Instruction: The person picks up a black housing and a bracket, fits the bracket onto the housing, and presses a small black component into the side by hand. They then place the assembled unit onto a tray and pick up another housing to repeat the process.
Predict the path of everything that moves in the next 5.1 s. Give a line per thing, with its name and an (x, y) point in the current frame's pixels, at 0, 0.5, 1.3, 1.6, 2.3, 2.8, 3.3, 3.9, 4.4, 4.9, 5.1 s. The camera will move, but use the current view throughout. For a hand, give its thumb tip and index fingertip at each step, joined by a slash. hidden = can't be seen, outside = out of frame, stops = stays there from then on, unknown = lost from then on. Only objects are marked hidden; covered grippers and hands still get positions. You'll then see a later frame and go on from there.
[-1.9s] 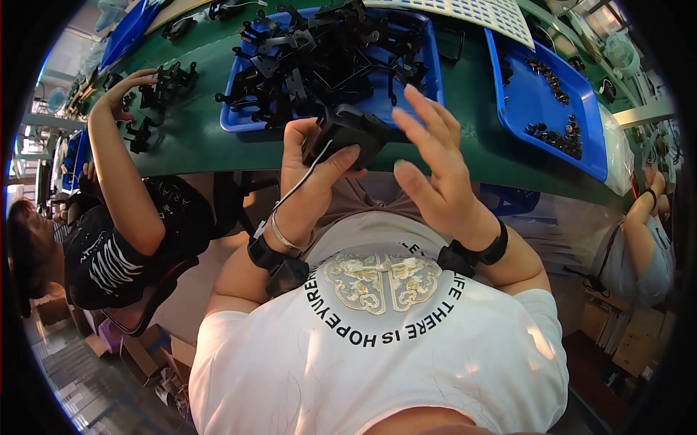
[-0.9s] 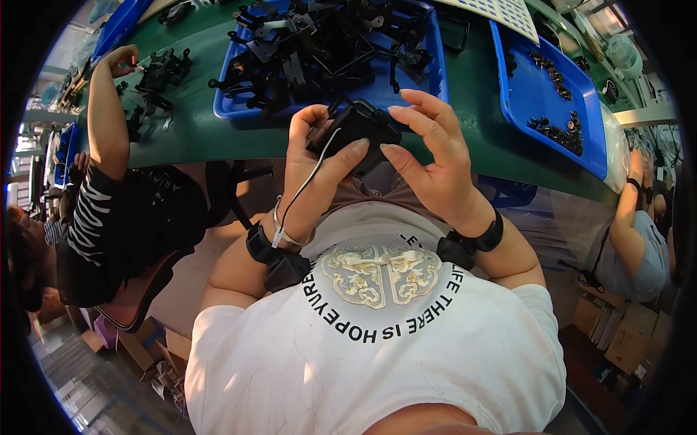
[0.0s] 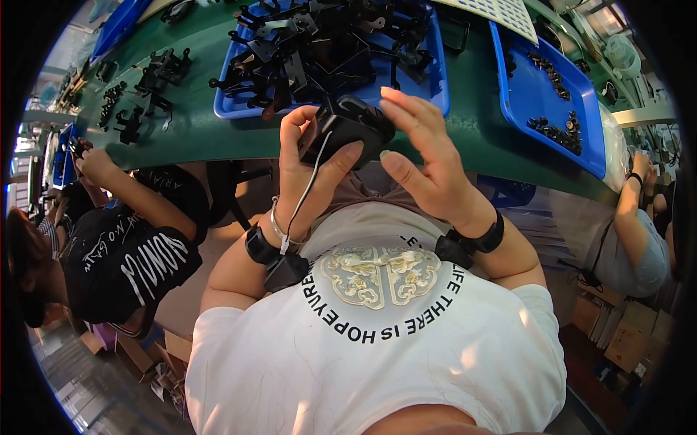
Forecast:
black housing with bracket and white cable: (346, 133) (344, 130) (362, 138) (386, 155) (376, 186) (375, 172) stops
left hand: (359, 147)/(323, 112) (359, 143)/(321, 107) (372, 161)/(343, 116) (389, 199)/(366, 113) (373, 221)/(376, 162) (375, 196)/(377, 149) (368, 189)/(374, 154) (372, 187)/(379, 158) (371, 184)/(379, 154) (361, 184)/(374, 158) (361, 184)/(375, 158)
right hand: (387, 160)/(384, 110) (382, 176)/(384, 111) (401, 140)/(393, 108) (407, 154)/(399, 108) (397, 185)/(378, 134) (398, 203)/(394, 145) (399, 187)/(396, 131) (402, 198)/(391, 153) unknown

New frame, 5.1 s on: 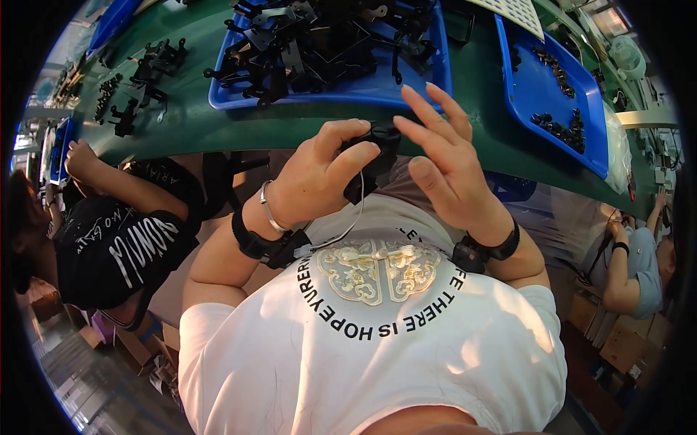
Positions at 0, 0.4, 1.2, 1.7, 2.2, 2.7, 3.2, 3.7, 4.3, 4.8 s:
black housing with bracket and white cable: (371, 161) (382, 181) (390, 133) (384, 134) (389, 131) (384, 133) (385, 127) (385, 122) (540, 34) (544, 30)
left hand: (359, 178)/(374, 151) (367, 210)/(388, 142) (351, 102)/(368, 85) (343, 98)/(366, 97) (351, 114)/(373, 100) (348, 110)/(366, 95) (355, 102)/(369, 91) (350, 99)/(360, 82) (333, 149)/(349, 120) (321, 148)/(330, 129)
right hand: (405, 173)/(396, 125) (419, 140)/(397, 126) (427, 133)/(415, 100) (421, 139)/(409, 105) (426, 140)/(417, 100) (424, 134)/(409, 103) (428, 126)/(413, 100) (426, 117)/(411, 92) (587, 48)/(572, 31) (560, 25)/(553, 27)

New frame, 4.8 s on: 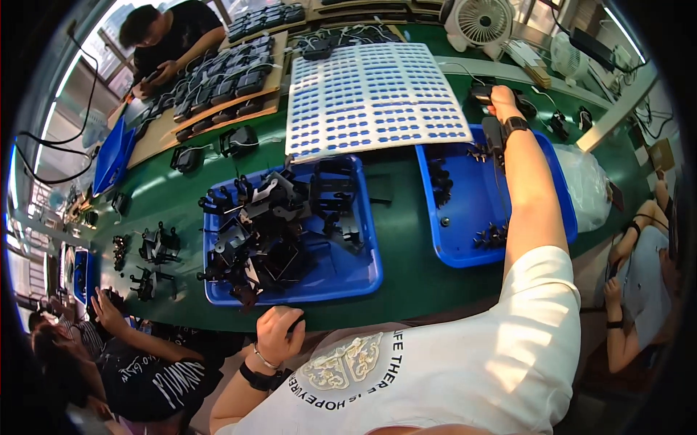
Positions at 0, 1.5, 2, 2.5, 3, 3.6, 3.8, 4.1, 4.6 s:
black housing with white cable: (316, 50) (327, 50) (325, 295) (336, 327) (333, 333) (307, 329) (309, 334) (312, 331) (306, 328)
black metal U-bracket: hidden hidden hidden hidden hidden hidden (317, 228) (315, 219) (341, 195)
left hand: (297, 321)/(298, 311) (318, 324)/(313, 323) (325, 333)/(313, 282) (329, 344)/(327, 277) (331, 365)/(342, 308) (297, 332)/(308, 296) (300, 338)/(310, 299) (305, 336)/(313, 298) (299, 335)/(305, 294)
right hand: (493, 86)/(488, 91) (329, 48)/(336, 31) (339, 287)/(323, 260) (341, 325)/(326, 299) (336, 343)/(313, 307) (345, 256)/(342, 239) (324, 233)/(321, 224) (325, 217)/(323, 215) (341, 210)/(352, 193)

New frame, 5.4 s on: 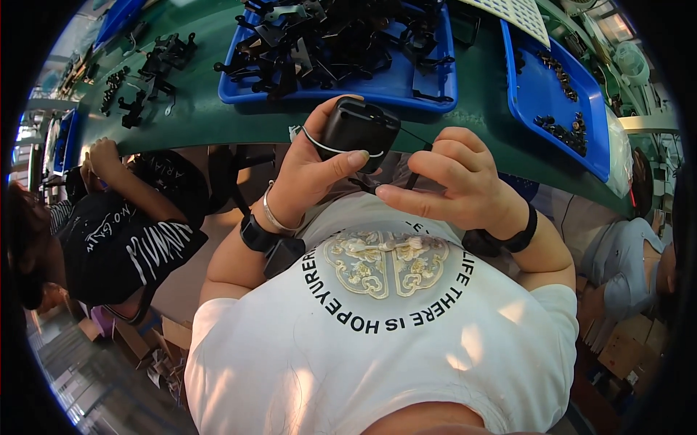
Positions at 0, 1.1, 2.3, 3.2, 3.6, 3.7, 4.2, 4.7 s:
black housing with white cable: (359, 134) (358, 117) (361, 138) (360, 146) (356, 146) (356, 146) (363, 145) (372, 141)
black metal U-bracket: (397, 161) (379, 135) (372, 170) (372, 186) (369, 186) (370, 187) (373, 185) (381, 181)
small black thumb screw: hidden hidden (551, 86) (430, 144) (400, 149) (398, 149) (404, 148) (415, 145)
left hand: (363, 152)/(358, 100) (356, 122)/(343, 96) (355, 138)/(349, 103) (362, 156)/(355, 113) (361, 158)/(349, 112) (362, 157)/(351, 112) (374, 153)/(359, 113) (384, 151)/(368, 111)
right hand: (414, 190)/(389, 192) (377, 172)/(359, 157) (552, 83)/(546, 82) (432, 153)/(422, 138) (409, 156)/(406, 136) (407, 157)/(404, 137) (404, 155)/(410, 140) (413, 133)/(416, 136)

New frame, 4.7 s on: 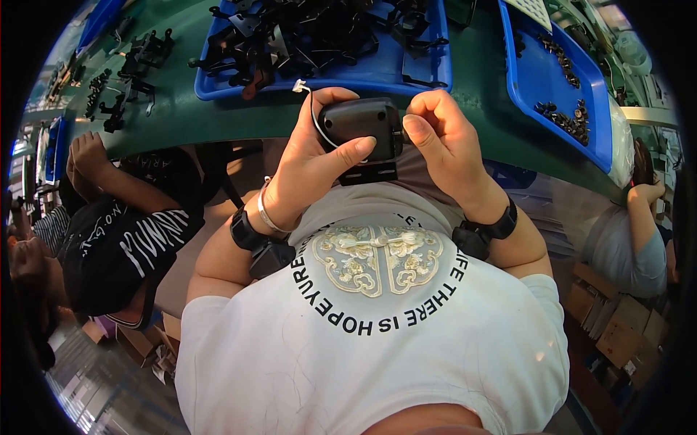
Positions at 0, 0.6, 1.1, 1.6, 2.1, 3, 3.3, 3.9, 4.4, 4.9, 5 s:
black housing with white cable: (359, 130) (359, 131) (354, 124) (357, 124) (356, 131) (348, 107) (353, 105) (351, 105) (356, 107) (349, 111) (344, 111)
black metal U-bracket: (369, 172) (370, 172) (367, 167) (371, 166) (373, 172) (387, 114) (385, 125) (386, 117) (387, 131) (380, 136) (373, 157)
small black thumb screw: (405, 133) (402, 135) (397, 125) (399, 123) (389, 114) (363, 90) (370, 88) (368, 87) (374, 90) (370, 93) (371, 98)
left hand: (372, 141)/(354, 98) (370, 146)/(352, 98) (366, 134)/(347, 95) (371, 140)/(350, 92) (360, 146)/(354, 101) (358, 127)/(336, 94) (364, 126)/(340, 96) (363, 125)/(341, 97) (369, 129)/(345, 100) stops
right hand: (403, 121)/(406, 123) (402, 133)/(407, 128) (399, 127)/(411, 118) (393, 124)/(412, 128) (385, 164)/(388, 104) (401, 179)/(385, 100) (406, 162)/(398, 88) (394, 159)/(386, 85) unknown

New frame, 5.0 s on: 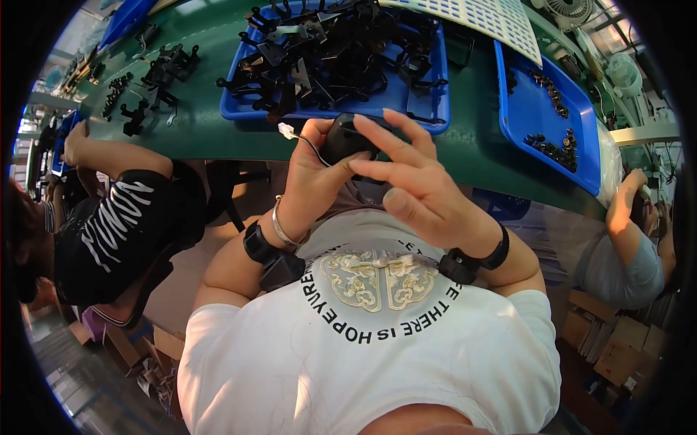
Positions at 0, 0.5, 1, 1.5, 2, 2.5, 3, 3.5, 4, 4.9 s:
black housing with white cable: (351, 139) (372, 167) (370, 150) (362, 147) (362, 136) (396, 180) (377, 200) (369, 169) (368, 162) (364, 154)
black metal U-bracket: (374, 183) (391, 203) (396, 190) (401, 196) (406, 202) (411, 208) (388, 208) (370, 137) (355, 131) (361, 127)
small black thumb screw: (375, 129) (379, 152) hidden hidden hidden hidden hidden hidden hidden hidden
left hand: (368, 159)/(348, 131) (383, 183)/(370, 143) (391, 187)/(353, 121) (376, 185)/(354, 116) (371, 167)/(340, 105) (393, 205)/(407, 128) (369, 195)/(386, 158) (352, 159)/(365, 128) (361, 157)/(359, 125) (375, 167)/(354, 114)
right hand: (378, 192)/(369, 146) (400, 161)/(392, 137) (405, 151)/(403, 120) (391, 145)/(387, 121) (389, 157)/(388, 125) (407, 164)/(407, 144) (507, 85)/(499, 78) (517, 87)/(521, 84) (414, 170)/(413, 148) (416, 152)/(415, 165)

